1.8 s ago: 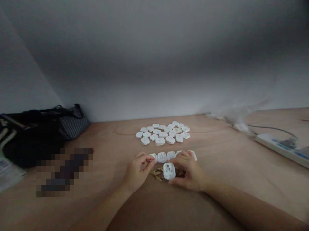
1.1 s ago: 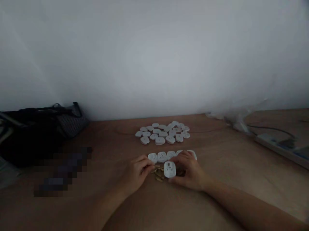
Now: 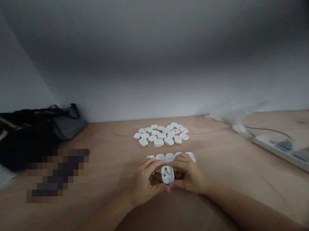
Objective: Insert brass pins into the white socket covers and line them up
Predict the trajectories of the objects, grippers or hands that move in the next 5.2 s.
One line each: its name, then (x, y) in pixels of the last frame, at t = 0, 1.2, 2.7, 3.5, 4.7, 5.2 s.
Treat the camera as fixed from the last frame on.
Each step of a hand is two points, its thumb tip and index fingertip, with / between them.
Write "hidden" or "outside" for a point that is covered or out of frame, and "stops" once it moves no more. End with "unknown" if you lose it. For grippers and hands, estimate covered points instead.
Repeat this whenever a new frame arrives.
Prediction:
white socket cover: (168, 175) (169, 172) (167, 174) (166, 173) (144, 158) (141, 160)
brass pin: hidden (181, 173) (170, 173) (169, 173) hidden hidden
left hand: (171, 190)/(167, 164) (172, 185)/(169, 166) (173, 187)/(168, 167) (173, 185)/(168, 168) (145, 164)/(146, 152) (141, 168)/(144, 155)
right hand: (168, 190)/(165, 167) (183, 179)/(183, 176) (174, 173)/(172, 176) (174, 184)/(170, 178) (170, 173)/(167, 167) (149, 169)/(151, 156)

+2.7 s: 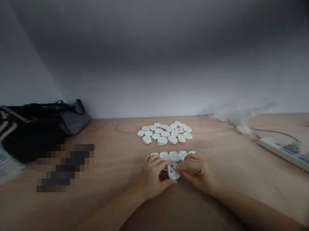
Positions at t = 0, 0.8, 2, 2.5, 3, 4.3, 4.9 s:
white socket cover: (173, 171) (173, 170) (149, 154) (147, 156) (148, 158) stops
white socket cover: (154, 155) (154, 155) (154, 155) (155, 158) (180, 163) (172, 170) (174, 170)
left hand: (179, 184)/(174, 164) (179, 182)/(174, 165) (150, 160)/(151, 148) (147, 164)/(149, 152) (148, 167)/(150, 153) (166, 167)/(171, 166) (169, 170)/(172, 170)
right hand: (180, 170)/(178, 173) (180, 181)/(175, 175) (175, 170)/(173, 164) (154, 166)/(155, 153) (183, 170)/(185, 161) (174, 178)/(173, 166) (174, 178)/(175, 166)

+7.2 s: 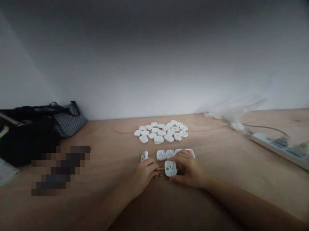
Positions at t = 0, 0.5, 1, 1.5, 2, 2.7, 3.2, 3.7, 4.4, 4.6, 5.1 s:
brass pin: (160, 169) (163, 165) (167, 165) (167, 165) (167, 167) hidden hidden hidden hidden hidden hidden
brass pin: hidden hidden hidden hidden hidden hidden (178, 170) (177, 166) (171, 170) (171, 170) hidden
left hand: (158, 171)/(159, 175) (158, 164)/(164, 166) (162, 166)/(168, 166) (166, 165)/(168, 162) (167, 168)/(170, 165) (170, 181)/(171, 162) stops
right hand: (171, 181)/(168, 163) (170, 181)/(167, 163) (170, 182)/(167, 163) (169, 184)/(166, 163) (169, 184)/(165, 163) (176, 190)/(171, 159) (180, 173)/(180, 173) (179, 163)/(175, 164) (174, 172)/(173, 174) (174, 172)/(172, 173) (174, 185)/(170, 158)

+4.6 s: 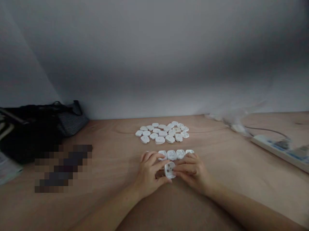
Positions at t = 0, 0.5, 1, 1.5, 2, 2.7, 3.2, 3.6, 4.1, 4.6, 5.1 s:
white socket cover: (170, 169) (170, 170) (170, 160) (153, 154) stops
white socket cover: (163, 155) (163, 155) (163, 155) (163, 155) (162, 154) (176, 168) (171, 168) (171, 168) (171, 170) stops
left hand: (173, 181)/(170, 162) (173, 181)/(171, 161) (162, 174)/(158, 147) (147, 161)/(147, 146) (159, 177)/(162, 173) (160, 170)/(164, 172) (158, 165)/(162, 166) (162, 170)/(168, 170) (164, 171)/(171, 169) (169, 182)/(171, 165) (171, 179)/(172, 166)
right hand: (175, 172)/(173, 173) (175, 185)/(171, 158) (171, 169)/(170, 155) (153, 161)/(153, 151) (162, 162)/(161, 151) (178, 178)/(175, 163) (170, 179)/(170, 163) (171, 178)/(169, 163) (170, 183)/(169, 166) (171, 183)/(169, 164) (171, 190)/(168, 163)

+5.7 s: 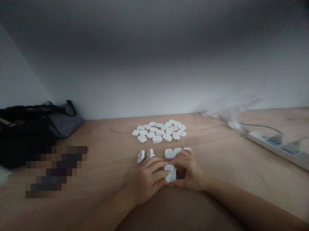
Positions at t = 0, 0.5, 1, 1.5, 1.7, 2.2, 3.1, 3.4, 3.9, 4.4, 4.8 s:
brass pin: hidden hidden (159, 176) (165, 169) (167, 170) (167, 171) hidden hidden hidden hidden hidden
brass pin: hidden hidden hidden hidden hidden hidden hidden hidden (179, 167) (179, 163) (172, 169)
left hand: (168, 180)/(169, 175) (162, 179)/(160, 176) (159, 176)/(157, 180) (163, 169)/(165, 169) (166, 171)/(168, 172) (167, 172)/(170, 173) (171, 190)/(168, 162) (172, 189)/(170, 163) (168, 181)/(167, 162) (170, 185)/(169, 164) (170, 182)/(167, 164)
right hand: (169, 186)/(168, 168) (172, 188)/(169, 167) (171, 184)/(168, 166) (169, 187)/(166, 167) (170, 189)/(166, 168) (170, 189)/(166, 169) (171, 187)/(167, 166) (170, 191)/(166, 166) (185, 174)/(182, 171) (180, 164)/(179, 166) (174, 171)/(174, 173)

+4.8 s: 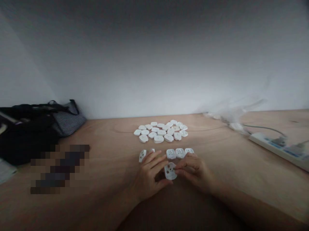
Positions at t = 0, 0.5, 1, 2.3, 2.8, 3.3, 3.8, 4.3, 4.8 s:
white socket cover: (170, 171) (170, 170) (170, 169) (163, 153) (159, 153) stops
white socket cover: (171, 154) (171, 154) (171, 154) (171, 154) (171, 154) (176, 164) (174, 170) stops
left hand: (172, 182)/(170, 163) (173, 181)/(170, 163) (172, 178)/(169, 161) (154, 161)/(149, 146) (163, 175)/(160, 174) (166, 175)/(168, 173) (163, 173)/(163, 177) (166, 171)/(168, 171) (167, 172)/(171, 172)
right hand: (177, 170)/(177, 173) (175, 173)/(175, 175) (178, 178)/(174, 167) (163, 159)/(162, 147) (171, 162)/(168, 148) (175, 174)/(175, 160) (173, 182)/(171, 164) (172, 184)/(169, 166) (172, 185)/(170, 167)

